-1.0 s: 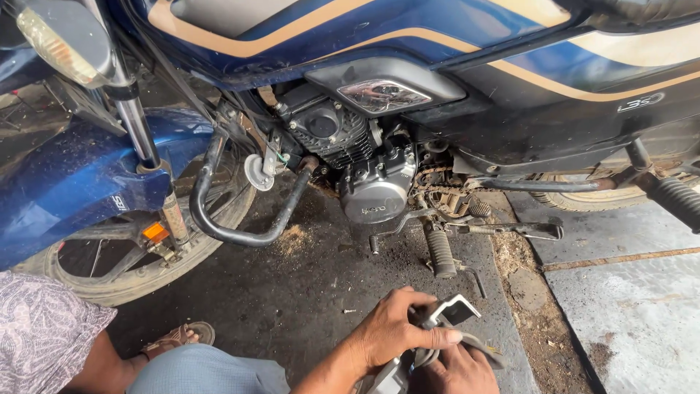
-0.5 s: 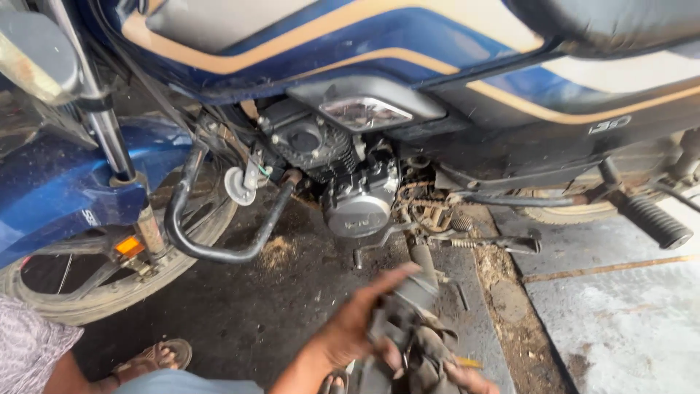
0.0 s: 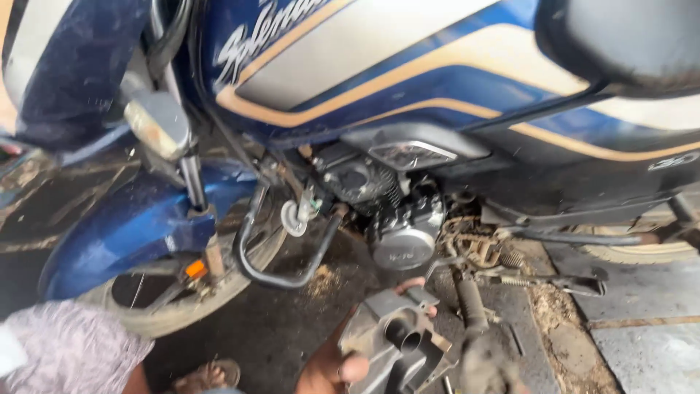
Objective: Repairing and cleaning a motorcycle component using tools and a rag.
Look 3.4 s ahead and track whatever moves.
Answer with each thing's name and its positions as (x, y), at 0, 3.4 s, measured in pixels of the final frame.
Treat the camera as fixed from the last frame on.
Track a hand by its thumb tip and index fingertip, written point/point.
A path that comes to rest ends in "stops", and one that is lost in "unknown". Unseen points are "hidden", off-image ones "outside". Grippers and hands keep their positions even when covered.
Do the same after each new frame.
grey metal sprocket cover: (394, 341) (430, 348)
left hand: (345, 360)/(414, 288) (422, 388)/(436, 294)
right hand: (530, 364)/(520, 343) outside/(504, 384)

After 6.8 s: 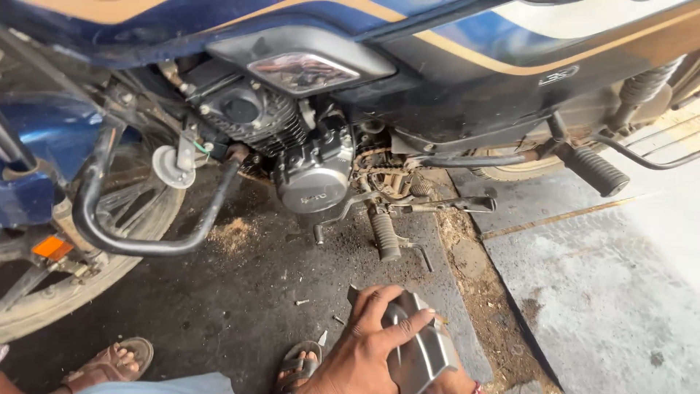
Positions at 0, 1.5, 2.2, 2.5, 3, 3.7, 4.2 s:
grey metal sprocket cover: (416, 345) (372, 331) (388, 336) (379, 342) (388, 334) (375, 326) (347, 302)
dirty olive-grey rag: hidden (419, 319) (452, 305) (420, 322) (434, 298) (445, 300) outside
left hand: (423, 385)/(429, 315) (368, 320)/(368, 302) (370, 316)/(358, 298) (365, 324)/(348, 306) (373, 316)/(357, 297) (364, 322)/(359, 298) (351, 271)/(336, 252)

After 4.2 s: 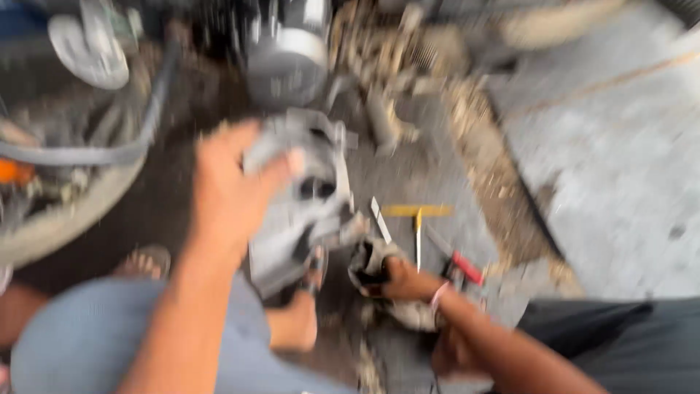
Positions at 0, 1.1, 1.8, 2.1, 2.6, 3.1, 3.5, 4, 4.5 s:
grey metal sprocket cover: (300, 202) (359, 187) (362, 196) (361, 195) (363, 198) (365, 198) (366, 198) (363, 194) (361, 193)
red-handled screwdriver: (455, 257) (441, 203) (408, 233) (407, 237) (410, 233) (416, 220) (413, 228) (421, 211) (420, 207)
left hand: (298, 165)/(278, 143) (346, 157)/(329, 139) (344, 160)/(338, 148) (343, 160)/(336, 148) (343, 162)/(336, 151) (346, 159)/(338, 150) stops
right hand: (374, 282)/(379, 270) (456, 218)/(450, 200) (422, 238)/(416, 232) (422, 248)/(416, 238) (422, 240)/(416, 240) (423, 226)/(422, 218) (424, 242)/(419, 230) (437, 222)/(429, 214) (436, 221)/(428, 210)

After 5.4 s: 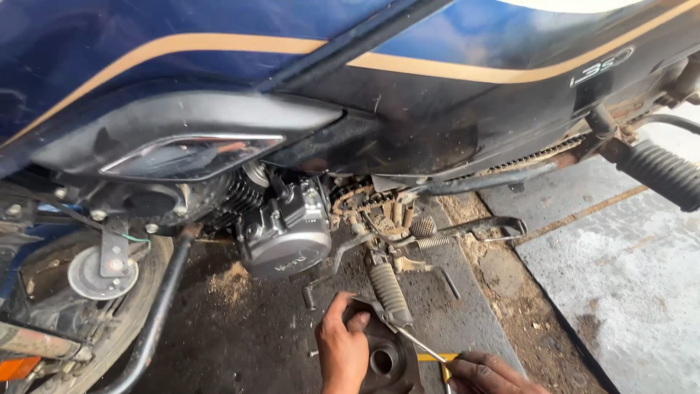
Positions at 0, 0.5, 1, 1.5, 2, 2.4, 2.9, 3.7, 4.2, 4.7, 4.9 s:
grey metal sprocket cover: (384, 353) (386, 352) (391, 356) (390, 358) (391, 348) (389, 344) (390, 340) (386, 339) (387, 338) (391, 345) (390, 345)
red-handled screwdriver: (446, 362) (450, 352) (451, 358) (461, 358) (461, 346) (460, 348) (465, 344) (464, 348) (470, 350) (464, 359) (467, 357)
left hand: (363, 310)/(354, 296) (365, 312)/(355, 296) (371, 310)/(364, 298) (371, 312)/(361, 296) (372, 304)/(356, 288) (371, 303)/(356, 288) (370, 298)/(356, 277) (371, 297)/(362, 279) (371, 295)/(363, 277) (373, 296)/(360, 277) (373, 296)/(357, 274)
right hand: (456, 369)/(454, 357) (453, 375)/(452, 358) (454, 374)/(454, 357) (466, 374)/(460, 354) (461, 364)/(457, 347) (471, 365)/(462, 343) (469, 360)/(463, 339) (464, 360)/(460, 342) (465, 364)/(459, 341) (466, 368)/(457, 343) (469, 372)/(463, 342)

